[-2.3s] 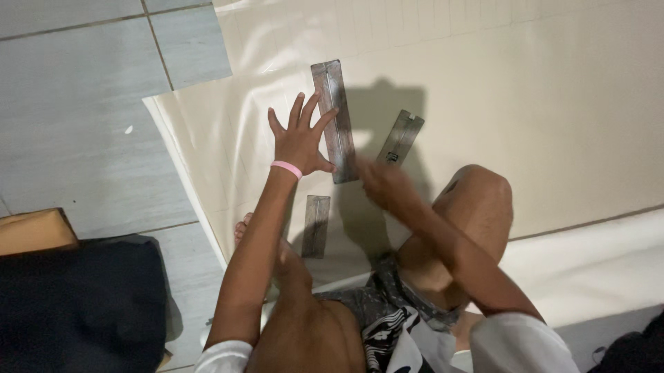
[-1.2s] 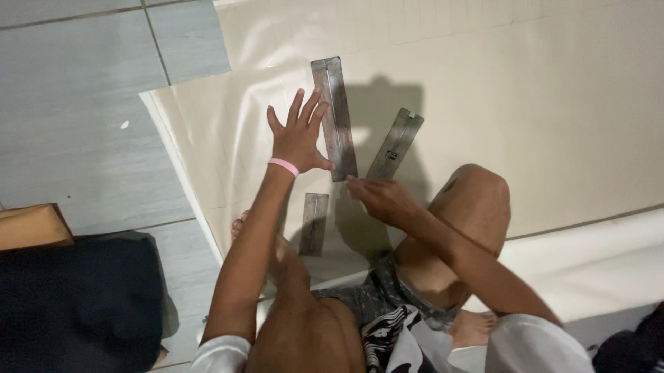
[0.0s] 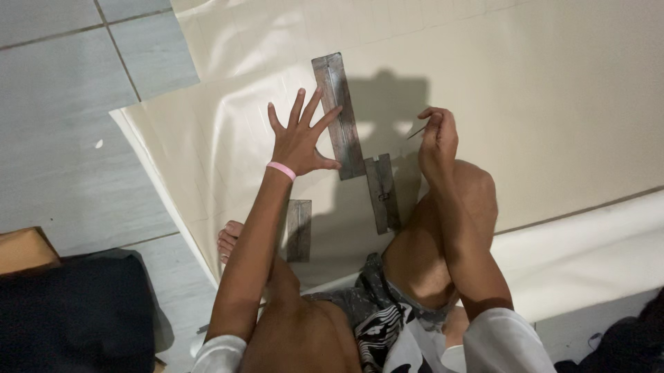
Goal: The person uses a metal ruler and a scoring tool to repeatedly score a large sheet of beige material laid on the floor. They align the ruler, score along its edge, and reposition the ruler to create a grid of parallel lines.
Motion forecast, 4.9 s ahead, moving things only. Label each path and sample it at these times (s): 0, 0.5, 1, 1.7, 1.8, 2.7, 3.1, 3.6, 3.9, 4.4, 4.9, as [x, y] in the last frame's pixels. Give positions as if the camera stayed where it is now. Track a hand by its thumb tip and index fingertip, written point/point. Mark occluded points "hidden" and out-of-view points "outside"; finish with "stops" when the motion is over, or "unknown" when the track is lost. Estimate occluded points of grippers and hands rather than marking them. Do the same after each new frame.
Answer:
long brownish metal ruler: [338, 116] [339, 117] [340, 115] [340, 114] [340, 114] [347, 112] [358, 112] stops
thin metal scoring tool: [418, 132] [395, 109] [360, 60] [355, 181] [369, 175] [380, 135] [390, 124] [391, 121] [390, 122] [389, 119] [372, 71]
left hand: [341, 176]/[340, 110] [341, 174]/[340, 110] [340, 173]/[341, 109] [340, 171]/[341, 105] [341, 171]/[341, 106] [348, 171]/[351, 108] [358, 168]/[360, 106] [359, 165]/[360, 105] [359, 167]/[361, 106] [359, 169]/[359, 104] [362, 168]/[364, 92]
right hand: [434, 113]/[422, 118] [420, 113]/[410, 106] [372, 72]/[366, 61] [377, 196]/[360, 181] [392, 190]/[376, 175] [402, 150]/[391, 145] [420, 129]/[405, 126] [423, 124]/[406, 122] [421, 124]/[405, 123] [417, 121]/[404, 119] [378, 93]/[373, 77]

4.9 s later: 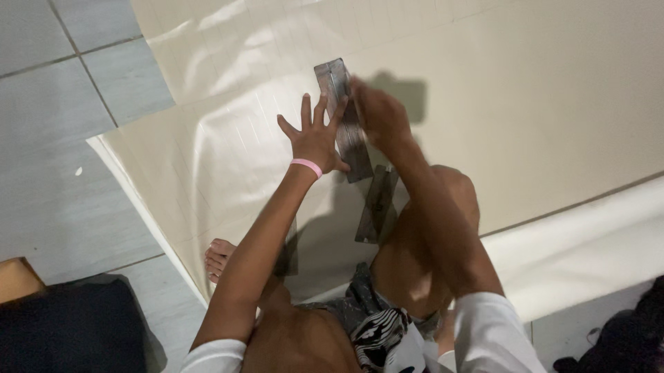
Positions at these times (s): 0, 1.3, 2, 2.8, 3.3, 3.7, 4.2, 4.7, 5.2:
long brownish metal ruler: [343, 121] [345, 117] [348, 141] [348, 141] [348, 141] [298, 152] [278, 144] stops
notched metal plate with black label: [377, 205] [377, 205] [377, 205] [377, 229] [378, 226] [371, 216] [371, 216] [359, 216] [360, 218]
short plain grey metal plate: [289, 247] [289, 247] [290, 261] [339, 178] [369, 131] [370, 110] [376, 101] [370, 99] [366, 98]
thin metal scoring tool: [351, 79] hidden hidden [434, 222] [437, 220] [461, 168] hidden hidden hidden
left hand: [348, 175]/[345, 99] [351, 173]/[325, 105] [299, 267]/[301, 215] [330, 145]/[331, 134] [369, 103]/[377, 88] [317, 179]/[312, 139] [322, 276]/[331, 239] [361, 245]/[356, 199] [353, 201]/[347, 177]
right hand: [358, 100]/[353, 84] [368, 153]/[355, 143] [389, 229]/[401, 193] [383, 248]/[386, 212] [385, 244]/[389, 207] [407, 178]/[416, 147] [383, 139]/[391, 101] [378, 138]/[386, 100] [375, 138]/[380, 97]

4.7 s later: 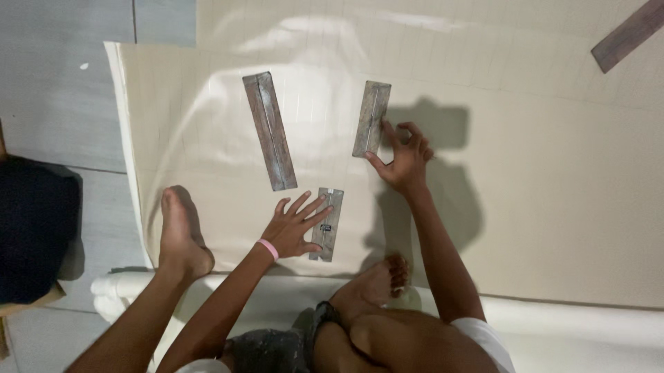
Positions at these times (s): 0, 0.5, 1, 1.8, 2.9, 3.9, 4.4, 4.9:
short plain grey metal plate: [371, 119] [368, 117] [366, 115] [364, 116] [354, 188] [358, 185] [346, 249] [429, 183]
left hand: [320, 252]/[329, 208] [325, 209]/[326, 185] [343, 172]/[350, 153] [342, 172]/[348, 157] [355, 154]/[347, 160] [324, 228]/[336, 217] [328, 227]/[338, 218] [328, 252]/[340, 216]
right hand: [367, 158]/[385, 125] [364, 156]/[380, 121] [362, 155]/[379, 119] [361, 152]/[377, 117] [353, 219]/[366, 187] [354, 217]/[370, 186] [352, 268]/[359, 252] [426, 195]/[450, 178]

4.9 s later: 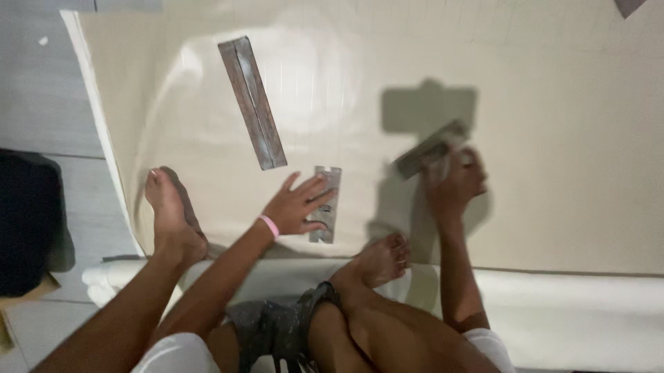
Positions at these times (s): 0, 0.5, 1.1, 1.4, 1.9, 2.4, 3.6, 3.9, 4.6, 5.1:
long brownish metal ruler: [252, 104] [254, 95] [310, 106] [346, 98] [342, 86] [341, 84] [340, 85] [340, 85] [330, 90] [330, 88]
notched metal plate with black label: [325, 204] [370, 141] [354, 150] [495, 83] [495, 66] stops
short plain grey metal plate: [431, 150] [562, 70] stops
thin metal scoring tool: hidden hidden hidden hidden hidden hidden hidden hidden [371, 36] [340, 174]
left hand: [326, 229]/[336, 191] [290, 123]/[250, 98] [325, 142]/[311, 122] [355, 155]/[350, 127] [327, 149]/[329, 78] [327, 153]/[327, 79] [326, 155]/[326, 78] [329, 153]/[326, 78] [320, 149]/[345, 62] [320, 152]/[347, 64]
right hand: [426, 166]/[451, 146] [364, 189]/[387, 155] [346, 179]/[358, 145] [459, 120]/[494, 92] [342, 172]/[359, 120] [344, 168]/[358, 121] [346, 169]/[358, 122] [347, 169]/[358, 122] [388, 53]/[378, 36] [358, 195]/[343, 184]

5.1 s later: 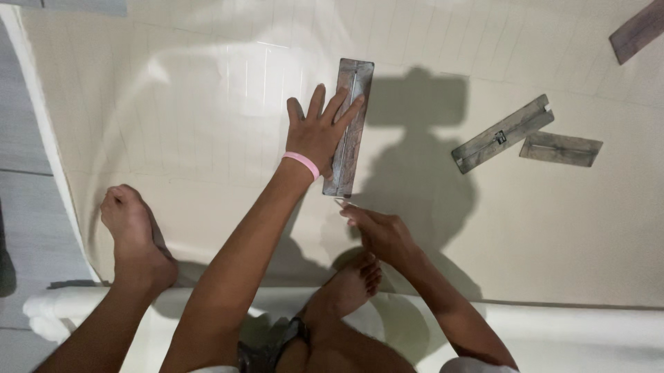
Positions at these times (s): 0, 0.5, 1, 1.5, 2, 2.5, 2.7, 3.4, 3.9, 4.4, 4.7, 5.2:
long brownish metal ruler: [348, 127] [349, 128] [354, 127] [374, 128] [372, 127] [372, 127] [372, 126] [372, 127] [372, 127] [372, 132] [371, 129] [400, 127]
thin metal scoring tool: [342, 204] [377, 141] [360, 171] [403, 172] [403, 171] [404, 165] [408, 141] [372, 204] [358, 202] [396, 115] [365, 205] [419, 178]
left hand: [324, 181]/[359, 99] [326, 182]/[347, 105] [334, 187]/[359, 119] [353, 188]/[378, 122] [353, 188]/[377, 121] [353, 186]/[377, 119] [354, 186]/[378, 119] [355, 187]/[376, 119] [354, 188]/[376, 120] [353, 187]/[366, 102] [354, 187]/[366, 102] [381, 189]/[405, 122]
right hand: [359, 226]/[346, 215] [387, 155]/[375, 145] [386, 191]/[368, 185] [433, 182]/[418, 175] [431, 182]/[417, 174] [434, 178]/[419, 171] [433, 158]/[418, 151] [389, 226]/[378, 211] [376, 222]/[363, 211] [410, 134]/[403, 126] [364, 223]/[363, 210] [443, 192]/[432, 181]

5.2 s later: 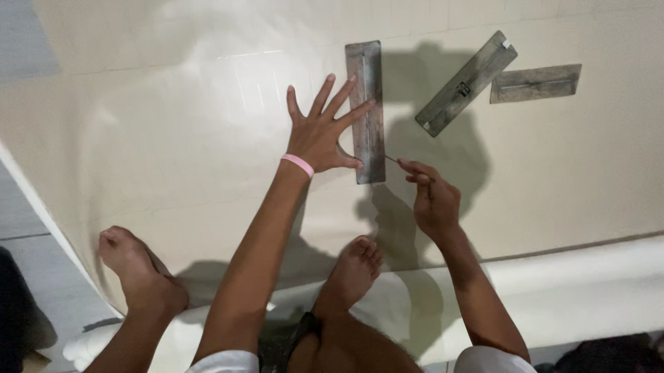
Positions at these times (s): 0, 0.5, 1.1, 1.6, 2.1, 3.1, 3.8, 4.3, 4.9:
notched metal plate with black label: [466, 84] [466, 84] [466, 84] [466, 84] [466, 84] [466, 84] [508, 136] stops
thin metal scoring tool: [394, 160] [398, 158] [397, 155] [393, 68] [376, 194] hidden hidden [481, 136] [421, 96]
left hand: [361, 177]/[371, 106] [355, 181]/[366, 105] [357, 179]/[365, 105] [355, 178]/[365, 106] [356, 179]/[365, 108] [354, 180]/[354, 101] [364, 181]/[374, 108] stops
right hand: [421, 170]/[409, 160] [429, 169]/[415, 161] [428, 166]/[415, 159] [406, 88]/[403, 74] [387, 213]/[378, 198] [391, 184]/[389, 182] [509, 155]/[505, 146] [500, 159]/[492, 147] [441, 116]/[435, 104]

